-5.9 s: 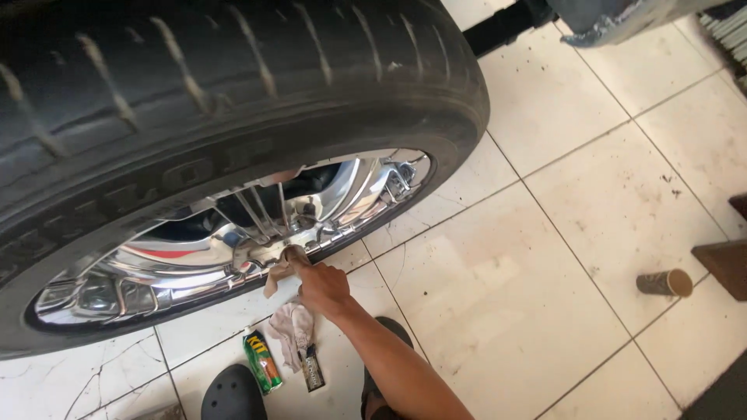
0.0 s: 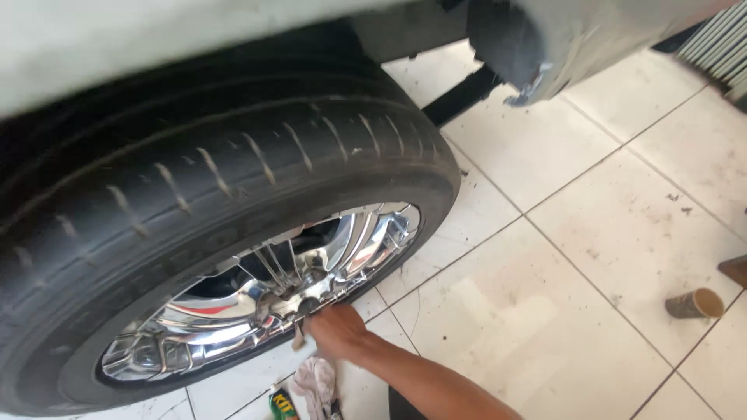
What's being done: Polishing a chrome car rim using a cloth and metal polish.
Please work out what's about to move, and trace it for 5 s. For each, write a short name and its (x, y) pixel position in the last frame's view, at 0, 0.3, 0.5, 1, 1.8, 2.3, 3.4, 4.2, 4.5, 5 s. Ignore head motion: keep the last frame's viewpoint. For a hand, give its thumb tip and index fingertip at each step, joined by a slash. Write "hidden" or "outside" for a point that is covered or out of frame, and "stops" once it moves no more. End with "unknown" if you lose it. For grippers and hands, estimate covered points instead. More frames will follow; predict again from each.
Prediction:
brown polishing cloth: (300, 333) (345, 347) (365, 359) (375, 328) (330, 297) (295, 350) (287, 366) (259, 377) (250, 379) (241, 389)
right hand: (315, 331)/(305, 332) (331, 343)/(337, 329) (351, 355)/(347, 348) (369, 325)/(371, 320) (326, 298)/(326, 298) (292, 330)/(291, 329) (292, 367)/(327, 371) (347, 370)/(361, 359) (394, 344)/(402, 345) (406, 318)/(412, 315)

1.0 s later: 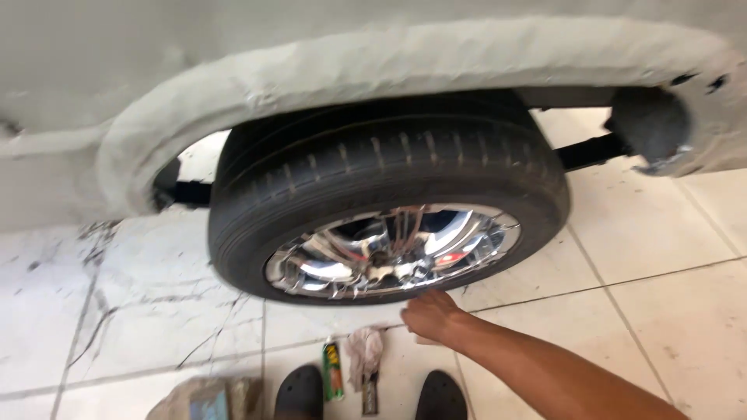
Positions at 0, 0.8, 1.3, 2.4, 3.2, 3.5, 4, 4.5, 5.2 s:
brown polishing cloth: (425, 333) (398, 288) (363, 313) (350, 324) (323, 325) (312, 325) stops
right hand: (420, 328)/(423, 325) (396, 286)/(393, 288) (368, 295)/(365, 295) (357, 325)/(382, 342) (393, 353)/(406, 350) (436, 355)/(442, 359) (455, 337)/(460, 337) (481, 314)/(476, 319) (429, 329)/(440, 332)

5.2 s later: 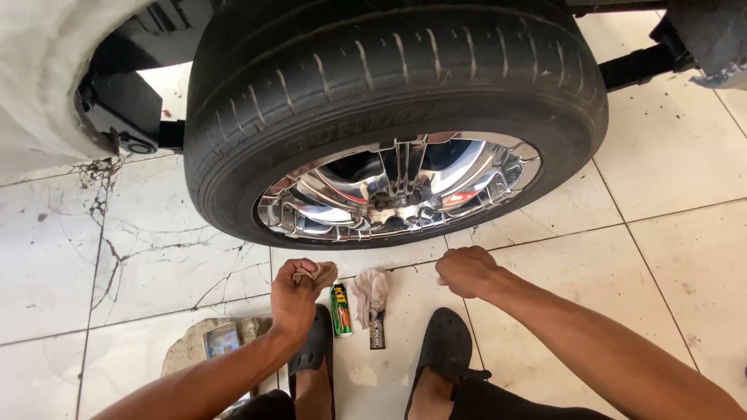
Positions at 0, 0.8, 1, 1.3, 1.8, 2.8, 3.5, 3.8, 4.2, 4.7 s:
brown polishing cloth: (319, 275) (317, 269) (323, 265) (321, 264) (323, 259) (339, 287) (410, 235) (388, 229) (373, 236) (414, 265)
left hand: (311, 273)/(315, 267) (311, 267)/(316, 265) (311, 268)/(318, 266) (318, 266)/(318, 258) (317, 267)/(317, 258) (341, 280)/(343, 272) (344, 300)/(345, 302) (337, 315)/(338, 316) (336, 315)/(336, 314) (330, 311)/(323, 300)
right hand: (445, 278)/(457, 280) (422, 316)/(436, 314) (464, 351)/(470, 346) (617, 388)/(598, 371) (480, 361)/(422, 335) (353, 309)/(335, 264) (412, 248)/(414, 239) (380, 250)/(388, 229) (374, 255)/(378, 234) (413, 293)/(415, 268)

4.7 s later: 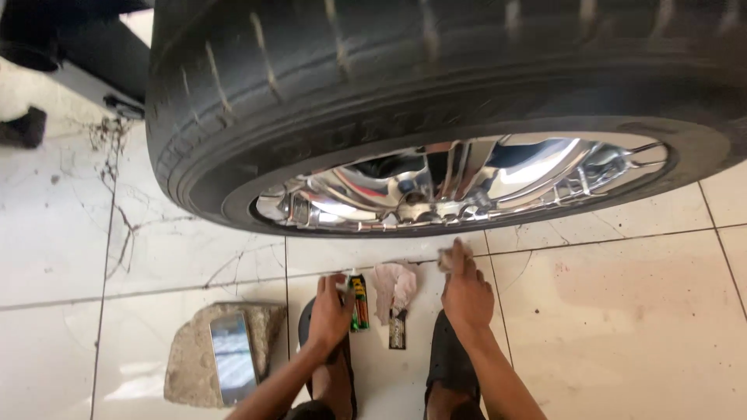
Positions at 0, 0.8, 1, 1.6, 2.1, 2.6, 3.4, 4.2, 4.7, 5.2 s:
brown polishing cloth: (453, 258) (475, 249) stops
green KIT polish tube: (358, 301) (358, 301) (358, 301) (358, 301) (358, 301) (358, 301) (358, 301) (366, 303) (389, 325) (397, 318)
pale pink rag: (393, 288) (405, 273) (421, 264) (426, 258) (431, 261) (437, 256) (426, 261) stops
smartphone: (233, 356) (233, 356) (233, 356) (223, 350) (234, 350) (240, 337) (212, 343) (249, 357) stops
left hand: (351, 292)/(343, 278) (368, 287)/(352, 264) (355, 298)/(341, 269) (212, 317)/(254, 304) (211, 351)/(239, 312) (226, 362)/(222, 306) (286, 338)/(276, 298) (376, 282)/(359, 259) (389, 310)/(389, 297) (388, 308)/(393, 310)
right hand: (443, 276)/(447, 249) (430, 269)/(443, 254) (445, 273)/(469, 246) (450, 297)/(462, 270) (451, 302)/(460, 274) (455, 299)/(464, 271) (449, 282)/(454, 262) (421, 295)/(420, 280) (385, 326)/(393, 318) (397, 329)/(408, 320)

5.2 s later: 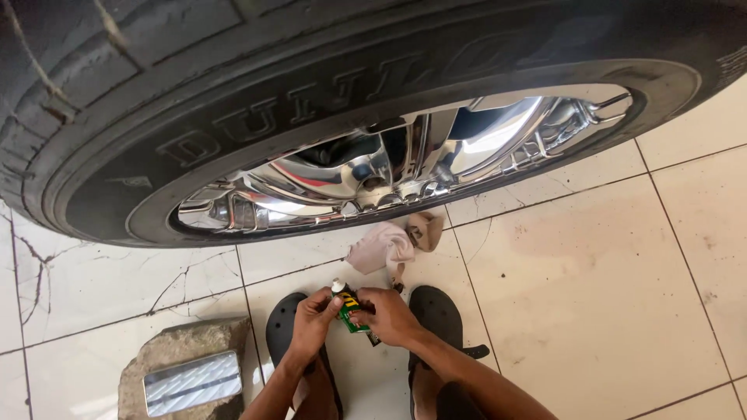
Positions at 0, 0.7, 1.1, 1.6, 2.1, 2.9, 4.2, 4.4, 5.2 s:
green KIT polish tube: (350, 309) (355, 312) (365, 288) (434, 251) (508, 212) (496, 202) (491, 206) (367, 299) (327, 297)
right hand: (351, 320)/(363, 309) (351, 315)/(359, 302) (365, 290)/(368, 277) (424, 254)/(421, 244) (488, 210)/(495, 192) (485, 199)/(481, 196) (492, 218)/(490, 210) (373, 285)/(375, 279) (354, 293)/(340, 273)

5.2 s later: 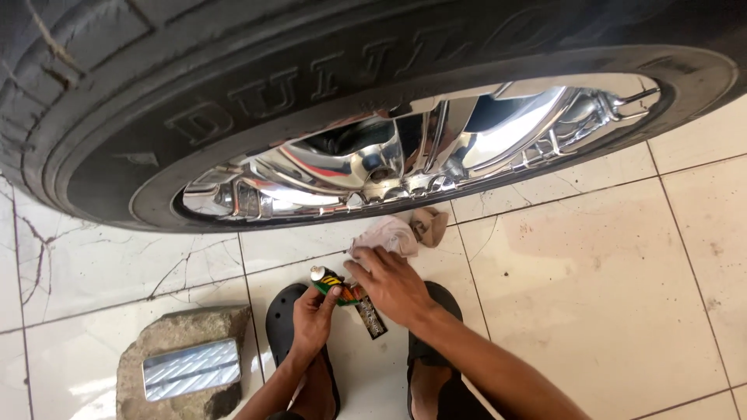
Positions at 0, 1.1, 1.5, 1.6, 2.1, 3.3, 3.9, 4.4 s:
brown polishing cloth: (428, 226) (430, 226) (433, 230) (434, 231) (433, 235) (436, 231) (435, 235) (466, 251)
green KIT polish tube: (335, 286) (323, 283) stops
left hand: (338, 291)/(342, 286) (330, 286)/(325, 285) stops
right hand: (364, 283)/(351, 262) (433, 250)/(426, 221) (435, 250)/(428, 232) (435, 252)/(429, 234) (438, 254)/(430, 237) (441, 256)/(431, 237) (440, 257)/(431, 240) (467, 251)/(467, 241)

